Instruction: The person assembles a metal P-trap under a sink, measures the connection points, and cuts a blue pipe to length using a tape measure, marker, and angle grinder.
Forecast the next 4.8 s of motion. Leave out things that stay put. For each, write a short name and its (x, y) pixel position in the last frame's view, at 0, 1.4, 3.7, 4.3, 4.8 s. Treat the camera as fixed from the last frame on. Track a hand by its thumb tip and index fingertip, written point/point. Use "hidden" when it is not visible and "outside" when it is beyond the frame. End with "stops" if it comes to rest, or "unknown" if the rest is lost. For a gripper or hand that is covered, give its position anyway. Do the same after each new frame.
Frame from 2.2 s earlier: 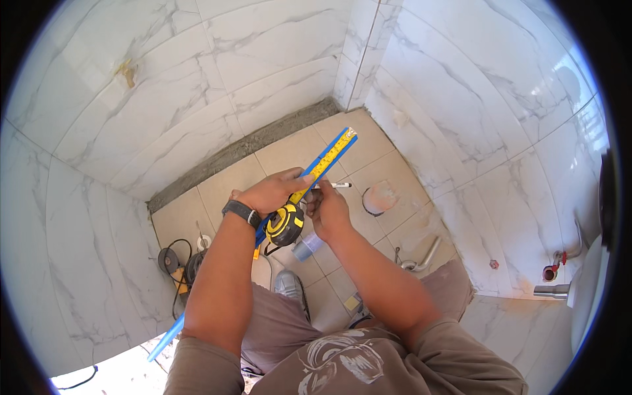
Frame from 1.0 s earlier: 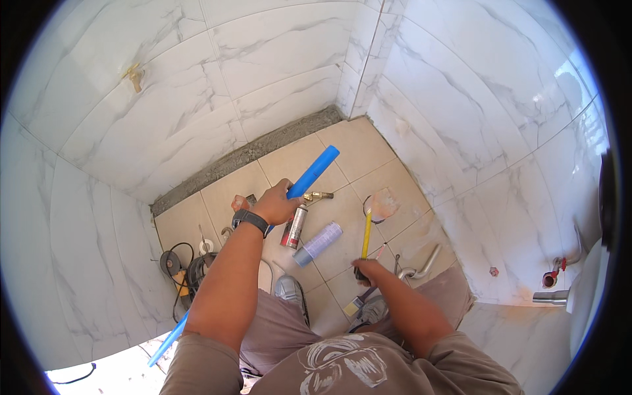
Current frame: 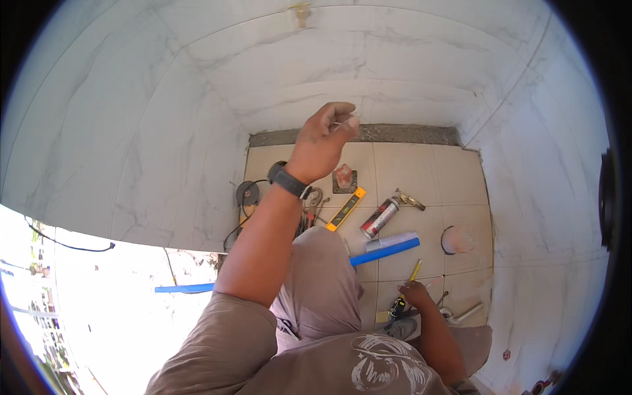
yellow angle grinder: (246, 210) (254, 216) outside (466, 119) (463, 140)
left hand: (346, 129)/(343, 120) (255, 232)/(246, 228) (191, 98)/(153, 42) (472, 171)/(455, 106) (496, 181)/(487, 165)
right hand: (398, 287)/(405, 287) (406, 309)/(412, 305) (401, 318)/(407, 277) (387, 163)/(425, 125) (453, 217)/(451, 203)

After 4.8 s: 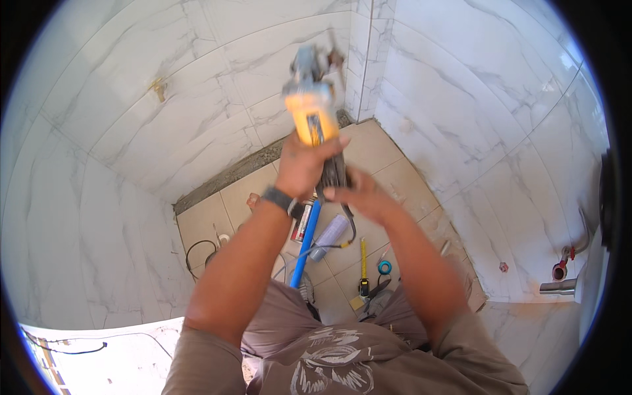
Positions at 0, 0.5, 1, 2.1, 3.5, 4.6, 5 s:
long blue pipe: (297, 276) (297, 276) (297, 276) (321, 224) (378, 214) stops
yellow angle grinder: (314, 123) (333, 189) (355, 200) (369, 202) (411, 201) stops
left hand: (342, 139)/(331, 132) (354, 195)/(348, 199) (373, 205)/(368, 206) (324, 236)/(313, 221) (372, 226)/(369, 217) unknown
right hand: (324, 191)/(327, 180) (355, 232)/(352, 243) (356, 238)/(368, 213) (372, 228)/(383, 210) (422, 225)/(426, 208) stops

